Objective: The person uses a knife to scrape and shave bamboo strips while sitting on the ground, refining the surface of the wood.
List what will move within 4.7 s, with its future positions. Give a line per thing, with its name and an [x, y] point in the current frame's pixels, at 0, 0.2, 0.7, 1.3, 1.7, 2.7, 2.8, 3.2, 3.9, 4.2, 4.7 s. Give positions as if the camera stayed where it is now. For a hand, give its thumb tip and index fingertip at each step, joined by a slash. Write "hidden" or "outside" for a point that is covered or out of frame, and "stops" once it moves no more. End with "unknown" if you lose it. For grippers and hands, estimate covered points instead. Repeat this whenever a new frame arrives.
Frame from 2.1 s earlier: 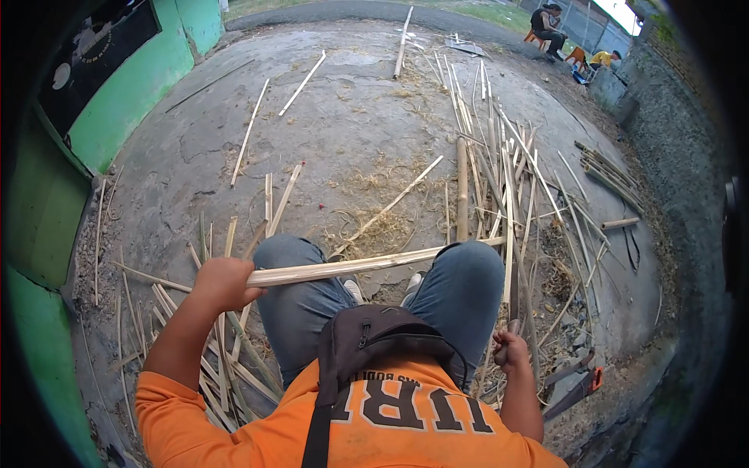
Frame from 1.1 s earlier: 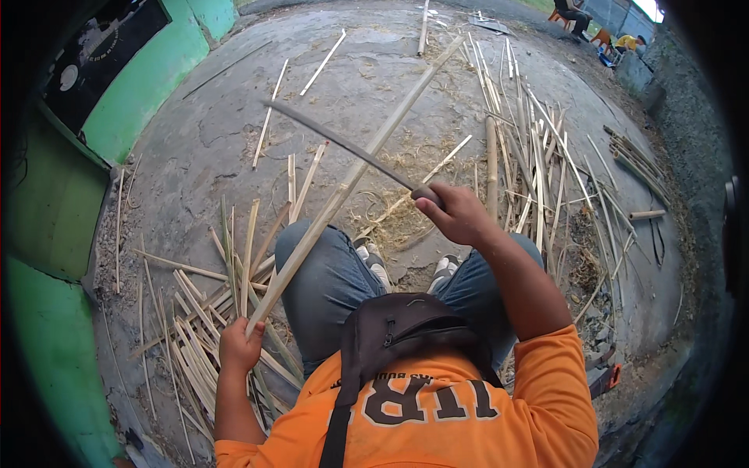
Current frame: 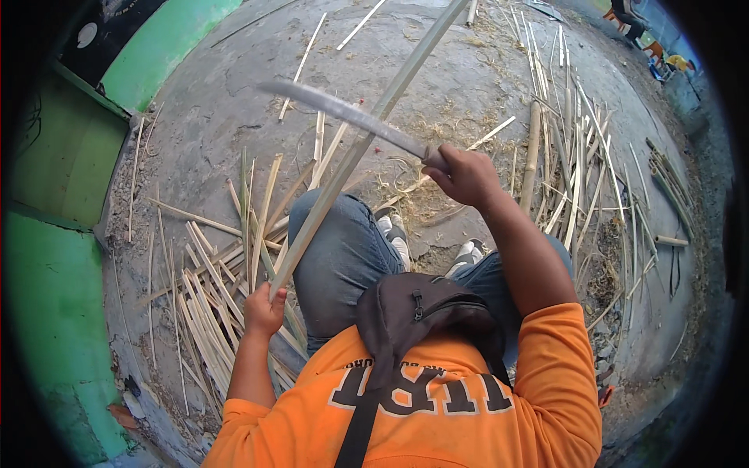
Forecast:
long split bamboo strip: [370, 131] [373, 130] [373, 129] [370, 127] [365, 122] [375, 127] [377, 131] [366, 153] [372, 152] [376, 152] [377, 158]
machete with long steel blade: [360, 118] [341, 152] [342, 150] [390, 92] [357, 143] [348, 156] [355, 147] [337, 169] [362, 126] [337, 168] [338, 171]
left hand: [287, 288]/[276, 291] [284, 289]/[273, 293] [280, 284]/[268, 287] [271, 273]/[261, 278] [274, 296]/[264, 300] [291, 307]/[272, 309] [292, 304]/[275, 306] [285, 304]/[276, 307] [282, 302]/[274, 306] stops
right hand: [423, 174]/[443, 162] [417, 184]/[438, 174] [419, 186]/[439, 173] [436, 153]/[450, 147] [426, 176]/[444, 170] [422, 190]/[440, 175] [431, 181]/[449, 168] [418, 194]/[439, 179] [441, 167]/[452, 163] [431, 183]/[437, 176] [432, 182]/[439, 178]

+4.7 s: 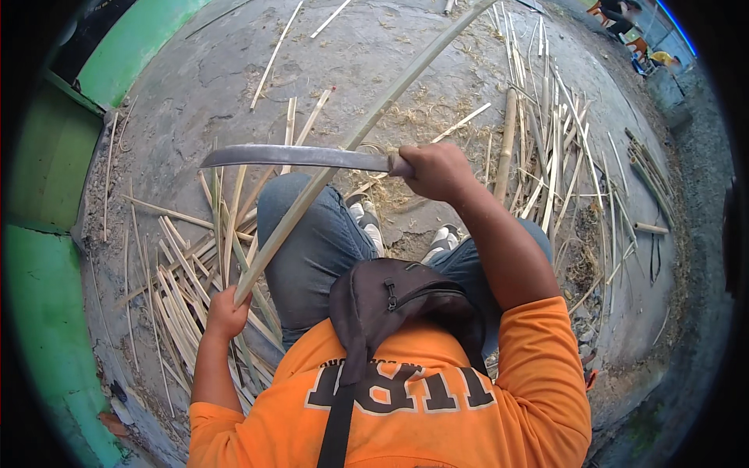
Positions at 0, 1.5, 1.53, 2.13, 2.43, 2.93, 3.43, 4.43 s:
long split bamboo strip: [350, 143] [349, 137] [350, 140] [330, 135] [352, 163] [341, 163] [341, 159] [351, 153]
machete with long steel blade: [309, 156] [310, 142] [301, 161] [322, 151] [333, 124] [334, 117] [325, 114] [386, 63]
left hand: [251, 291]/[245, 294] [246, 290]/[240, 292] [245, 289]/[240, 291] [237, 285]/[230, 288] [248, 319]/[241, 322] [256, 316]/[250, 320] [256, 315]/[251, 316] [253, 312]/[248, 314]
right hand: [406, 165]/[412, 161] [402, 165]/[407, 160] [399, 166]/[406, 162] [413, 163]/[418, 157] [420, 160]/[420, 153] [417, 157]/[420, 153] [410, 155]/[412, 150] [439, 128]/[440, 126]

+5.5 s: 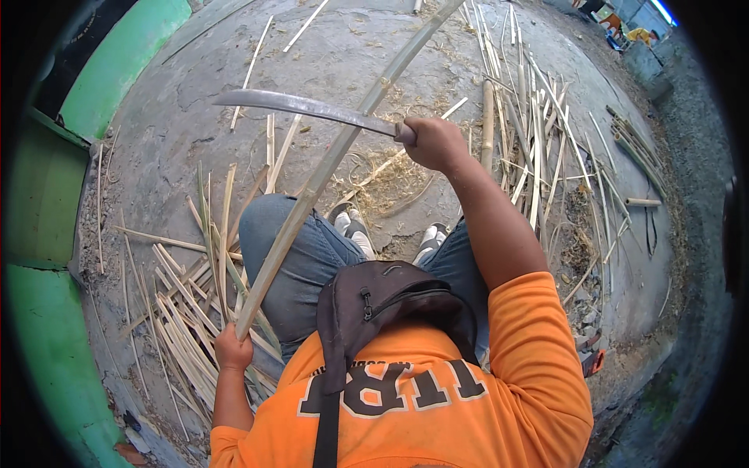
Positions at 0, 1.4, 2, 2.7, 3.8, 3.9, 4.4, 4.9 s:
long split bamboo strip: [334, 158] [346, 148] [347, 132] [331, 118] [328, 152] [327, 152] [337, 123] [347, 116]
machete with long steel blade: [322, 110] [378, 61] [386, 54] [294, 126] [353, 65] [352, 63] [362, 49] [356, 37]
left hand: [246, 330]/[241, 330] [241, 334]/[236, 333] [242, 331]/[236, 329] [250, 329]/[244, 329] [245, 325]/[236, 319] [246, 325]/[237, 318] [248, 323]/[239, 317] [245, 321]/[217, 306]
right hand: [409, 137]/[409, 134] [428, 120]/[428, 120] [427, 121]/[426, 118] [389, 159]/[394, 149] [412, 133]/[422, 127] [411, 132]/[422, 126] [366, 139]/[367, 127] [351, 136]/[361, 136]

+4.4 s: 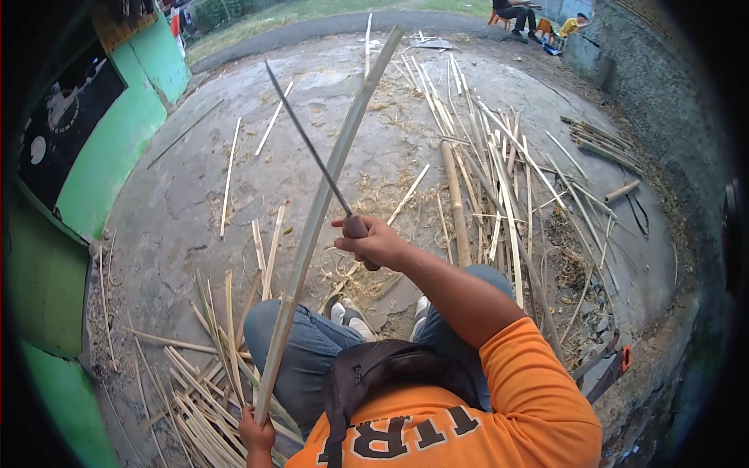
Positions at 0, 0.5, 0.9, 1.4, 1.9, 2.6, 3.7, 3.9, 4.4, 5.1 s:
long split bamboo strip: [314, 222] [320, 216] [321, 217] [318, 225] [322, 243] [313, 220] stops
machete with long steel blade: [316, 158] [307, 150] [270, 193] [264, 218] [287, 284] [274, 276] [273, 284] stops
left hand: [266, 412]/[256, 407] [263, 410]/[235, 399] [274, 395]/[247, 381] [269, 390]/[258, 393] [272, 392]/[255, 395] [281, 389]/[265, 398] [276, 388]/[267, 399] [275, 388]/[267, 400] [280, 389]/[267, 399] [283, 388]/[267, 397]
right hand: [336, 240]/[336, 227] [322, 242]/[331, 238] [319, 271]/[325, 266] [332, 275]/[336, 262] [357, 277]/[358, 269] [349, 278]/[355, 265] [348, 283]/[353, 268] stops

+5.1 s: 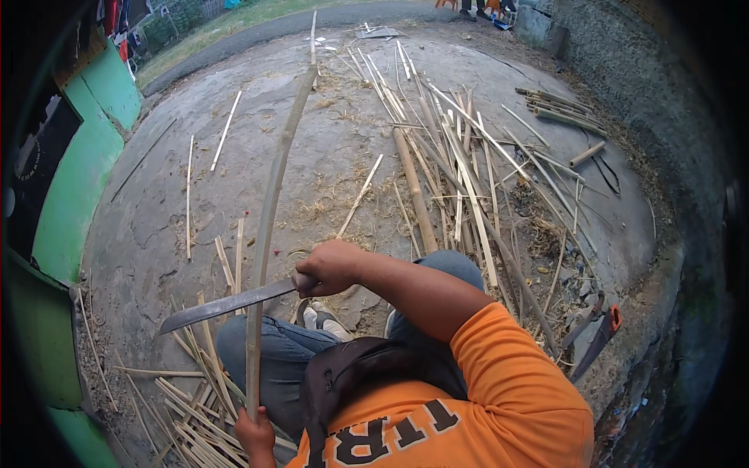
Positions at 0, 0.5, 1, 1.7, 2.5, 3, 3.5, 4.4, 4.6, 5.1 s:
long split bamboo strip: [264, 228] [259, 233] [260, 238] [266, 236] [268, 236] [265, 280] [264, 298] [263, 311] [272, 300] [272, 290]
machete with long steel blade: [238, 301] [234, 269] [233, 260] [232, 305] [237, 302] [239, 263] [244, 255] [242, 299] [274, 215] [287, 171]
right hand: [308, 294]/[315, 275] [310, 272]/[310, 261] [312, 261]/[315, 256] [309, 279]/[310, 274] [312, 280]/[311, 274] [313, 262]/[313, 257] [316, 257]/[318, 254] [312, 269]/[313, 267] [328, 229]/[333, 228] [338, 217]/[340, 215]

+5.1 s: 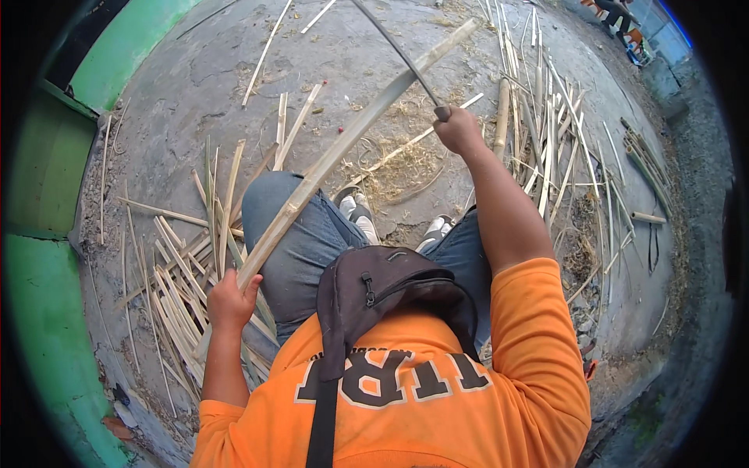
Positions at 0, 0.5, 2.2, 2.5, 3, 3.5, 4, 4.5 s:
long split bamboo strip: [328, 160] [324, 161] [314, 161] [319, 152] [310, 158] [322, 157] [312, 149] [319, 141]
machete with long steel blade: [400, 53] [315, 123] [305, 117] [380, 50] [358, 64] [315, 122] [289, 158] [288, 147]
right hand: [431, 120]/[432, 119] [402, 135]/[405, 135] [386, 147]/[390, 145] [421, 109]/[424, 110] [411, 120]/[415, 120] [404, 131]/[409, 134] [387, 146]/[392, 146] [388, 147]/[391, 146]

